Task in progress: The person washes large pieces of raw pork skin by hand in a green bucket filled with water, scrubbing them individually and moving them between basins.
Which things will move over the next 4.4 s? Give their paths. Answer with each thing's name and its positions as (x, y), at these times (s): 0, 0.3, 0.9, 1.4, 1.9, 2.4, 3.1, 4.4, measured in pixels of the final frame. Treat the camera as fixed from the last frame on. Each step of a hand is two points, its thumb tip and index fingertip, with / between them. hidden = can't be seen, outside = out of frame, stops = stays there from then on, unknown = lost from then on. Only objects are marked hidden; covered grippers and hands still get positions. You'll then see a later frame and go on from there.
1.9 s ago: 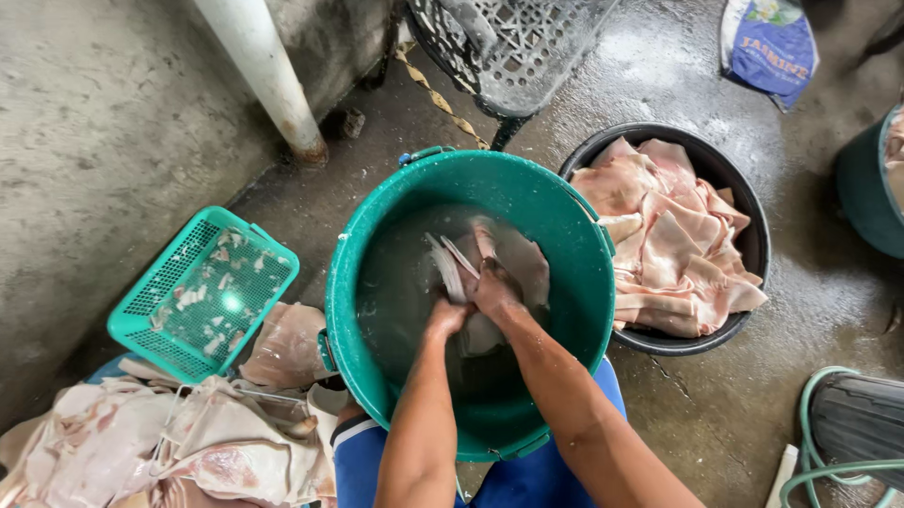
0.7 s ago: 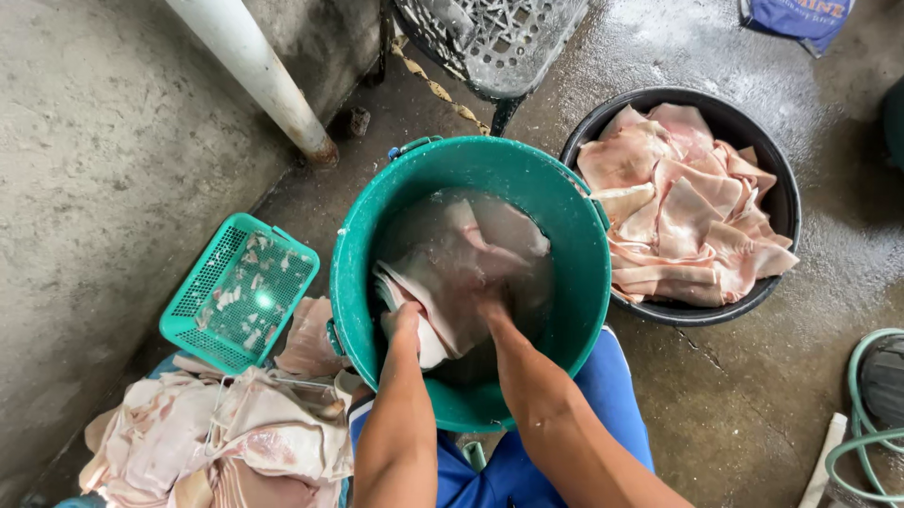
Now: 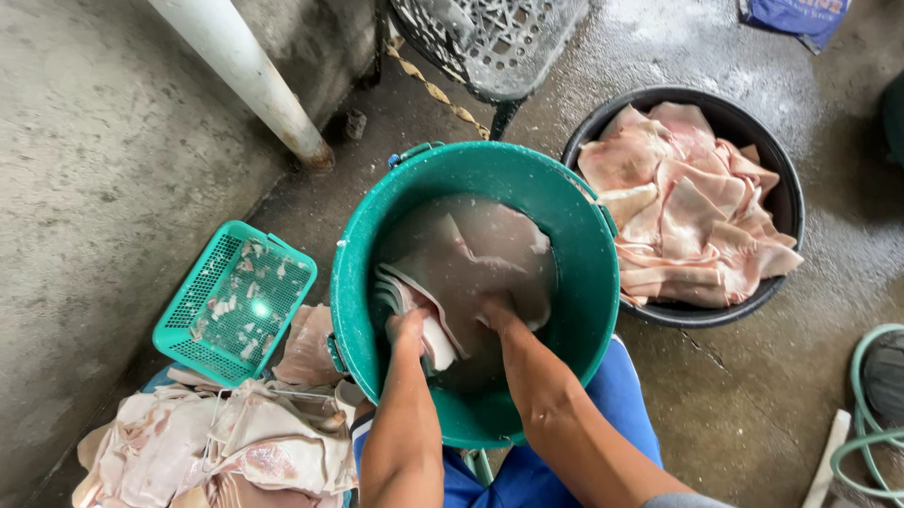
bunch of raw pork skin pieces: (424, 310) (428, 306) (444, 293) (443, 301) (435, 306) (445, 300) (434, 305) (462, 286)
left hand: (428, 309)/(415, 311) (435, 298)/(430, 306) (446, 301)/(438, 304) (442, 308)/(430, 310) (428, 313)/(418, 313) (425, 305)/(421, 299) (419, 304)/(409, 297) (458, 303)/(454, 301)
right hand: (463, 297)/(465, 289) (462, 284)/(464, 277) (454, 287)/(463, 258) (459, 294)/(466, 291) (460, 297)/(465, 307) (472, 296)/(473, 296) (472, 319)/(459, 318) (460, 303)/(461, 292)

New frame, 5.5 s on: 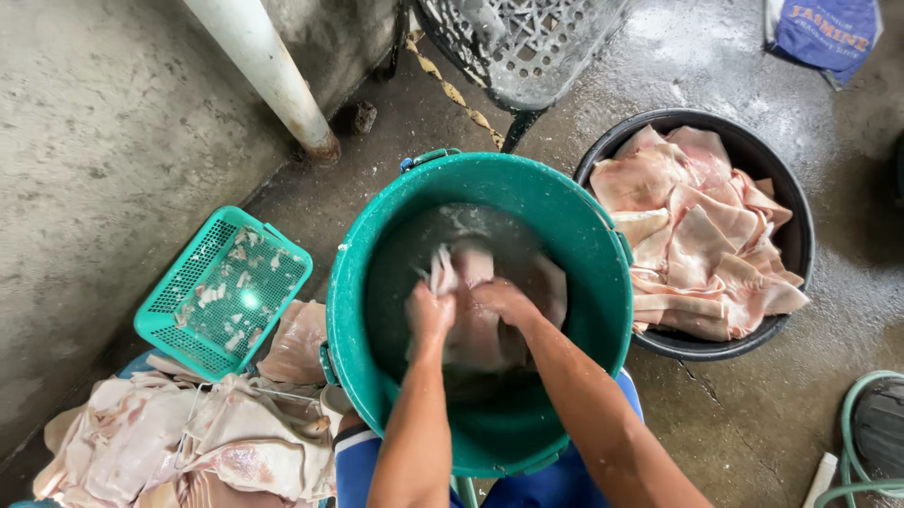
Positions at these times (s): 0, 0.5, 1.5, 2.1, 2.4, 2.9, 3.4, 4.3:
bunch of raw pork skin pieces: (469, 299) (486, 321) (506, 349) (554, 374) (568, 369) (536, 339) (523, 326) (539, 329)
left hand: (445, 292)/(438, 285) (455, 311)/(451, 289) (494, 358)/(472, 330) (538, 372)/(535, 335) (552, 363)/(531, 338) (526, 321)/(503, 310) (509, 335)/(508, 318) (515, 337)/(499, 313)
right hand: (477, 296)/(474, 292) (507, 335)/(501, 324) (518, 344)/(524, 335) (545, 388)/(555, 386) (556, 399)/(562, 400) (554, 353)/(559, 318) (541, 333)/(531, 292) (562, 326)/(558, 300)

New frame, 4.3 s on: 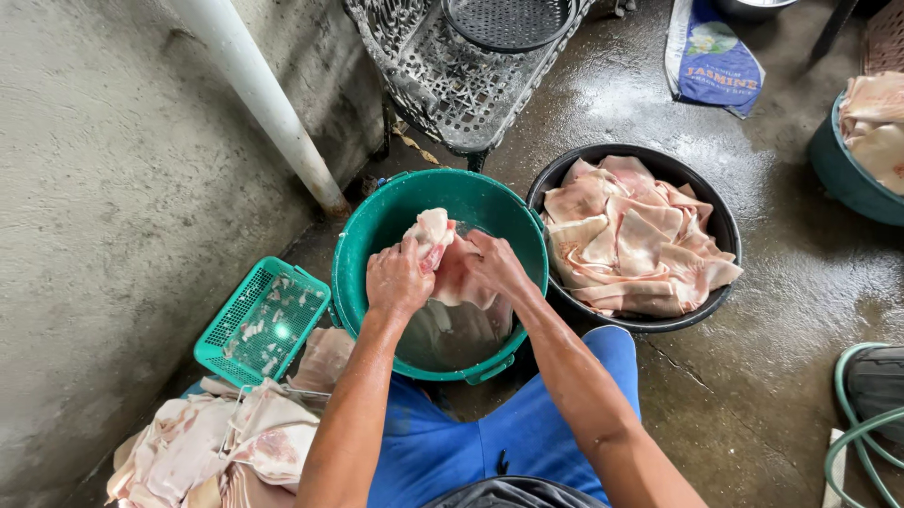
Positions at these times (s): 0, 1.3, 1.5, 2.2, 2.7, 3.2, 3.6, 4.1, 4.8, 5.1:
bunch of raw pork skin pieces: (446, 258) (460, 279) (457, 309) (455, 330) (439, 328) (426, 324) (423, 327) (418, 318) (407, 316) (404, 314)
left hand: (426, 260)/(412, 243) (452, 265)/(438, 251) (449, 275)/(439, 257) (447, 309)/(437, 303) (435, 331)/(434, 321) (415, 319)/(415, 315) (413, 318)/(410, 306) (417, 306)/(404, 295) (405, 300)/(396, 291) (406, 308)/(399, 298)
right hand: (466, 258)/(462, 242) (456, 280)/(464, 258) (455, 279)/(463, 262) (455, 318)/(457, 310) (446, 334)/(447, 317) (425, 333)/(444, 312) (428, 331)/(435, 319) (423, 306)/(434, 307) (414, 298)/(419, 296) (406, 310)/(403, 292)

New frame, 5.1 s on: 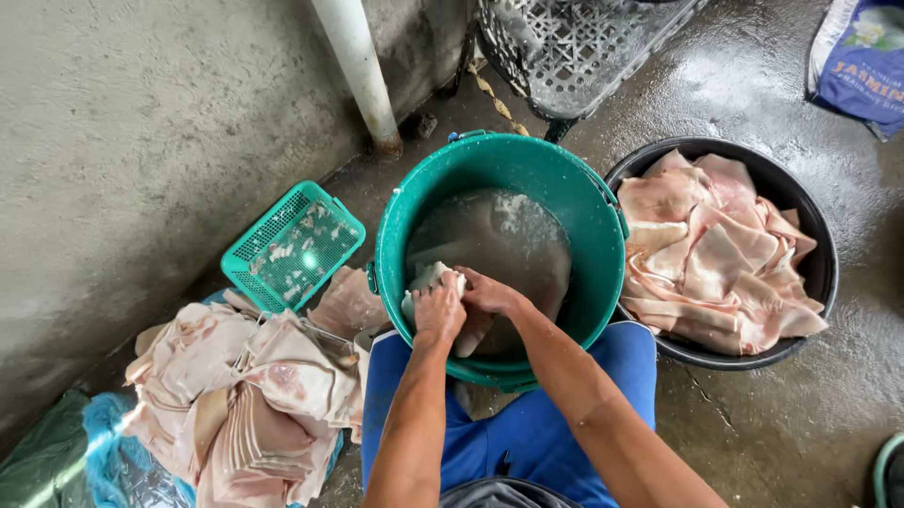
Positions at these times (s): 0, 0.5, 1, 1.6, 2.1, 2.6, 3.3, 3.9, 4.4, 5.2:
bunch of raw pork skin pieces: (449, 299) (489, 259) (478, 267) (473, 270) (471, 269) (478, 261) (477, 269) (470, 270) (481, 279) (502, 301)
left hand: (455, 294)/(448, 282) (488, 282)/(471, 260) (451, 274)/(470, 263) (461, 280)/(458, 253) (460, 274)/(466, 257) (462, 270)/(473, 259) (442, 277)/(461, 253) (432, 275)/(474, 254) (471, 283)/(476, 260) (473, 282)/(477, 264)
right hand: (453, 295)/(453, 272) (536, 264)/(524, 245) (554, 254)/(549, 224) (471, 225)/(508, 214) (452, 255)/(488, 211) (471, 243)/(511, 204) (494, 247)/(522, 234) (463, 318)/(494, 239) (506, 282)/(499, 241) (545, 302)/(537, 297)

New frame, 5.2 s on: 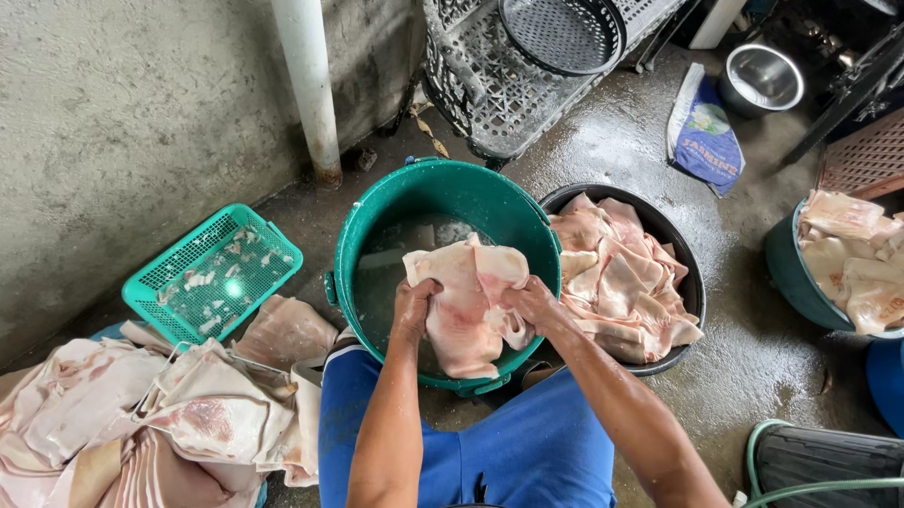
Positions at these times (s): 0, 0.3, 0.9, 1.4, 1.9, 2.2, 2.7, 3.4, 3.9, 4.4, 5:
bunch of raw pork skin pieces: (463, 303) (460, 311) (448, 303) (428, 293) (439, 306) (446, 306) (458, 300) (456, 300) (466, 280) (460, 287) (485, 295)
pink pork skin piece: (504, 289) (516, 298) (561, 308) (503, 249) (488, 258) (488, 258) hidden hidden hidden hidden hidden
pale pork skin piece: hidden hidden hidden hidden hidden (471, 294) (491, 305) (496, 332) (489, 318) (473, 327) hidden
left hand: (436, 286)/(438, 271) (434, 288)/(440, 273) (421, 277)/(425, 256) (406, 283)/(409, 261) (434, 283)/(435, 270) (446, 290)/(445, 275) (432, 278)/(431, 264) (433, 277)/(433, 270) (453, 285)/(455, 268) (445, 294)/(441, 275) (473, 295)/(475, 283)
right hand: (503, 301)/(495, 298) (519, 309)/(507, 301) (572, 317)/(564, 303) (494, 260)/(521, 232) (428, 319)/(442, 259) (457, 306)/(452, 277) (492, 308)/(487, 286) (510, 343)/(504, 323) (504, 302)/(512, 258) (476, 302)/(474, 283) (498, 287)/(499, 278)

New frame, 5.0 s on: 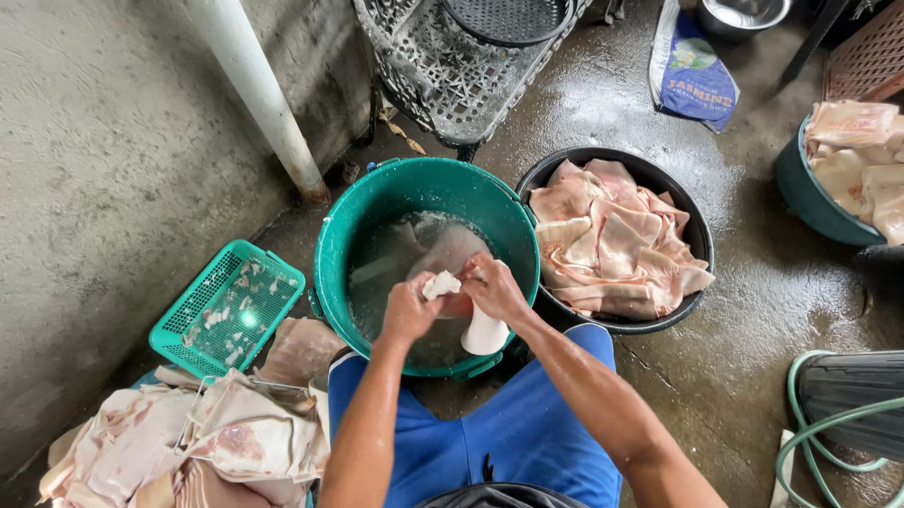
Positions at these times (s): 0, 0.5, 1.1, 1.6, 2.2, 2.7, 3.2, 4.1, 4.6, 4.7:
bunch of raw pork skin pieces: (455, 294) (472, 314) (464, 311) (462, 303) (408, 285) (436, 290) (426, 291) (395, 301) (396, 274) (406, 276)
pale pork skin piece: (484, 322) (483, 335) (494, 342) (492, 349) (482, 278) hidden hidden (478, 280) (441, 285) (445, 304)
left hand: (442, 296)/(442, 284) (446, 294)/(441, 239) (460, 289)/(454, 295) (454, 286)/(444, 286) (403, 303)/(391, 302) (420, 302)/(415, 290) (433, 304)/(428, 276) (410, 298)/(419, 276) (373, 270)/(390, 260) (395, 266)/(395, 264)
right hand: (467, 283)/(467, 274) (476, 283)/(479, 274) (469, 300)/(482, 295) (481, 322)/(496, 313) (487, 243)/(502, 244) (464, 273)/(456, 255) (430, 301)/(454, 260) (470, 288)/(485, 265) (458, 259)/(448, 268) (443, 267)/(438, 279)

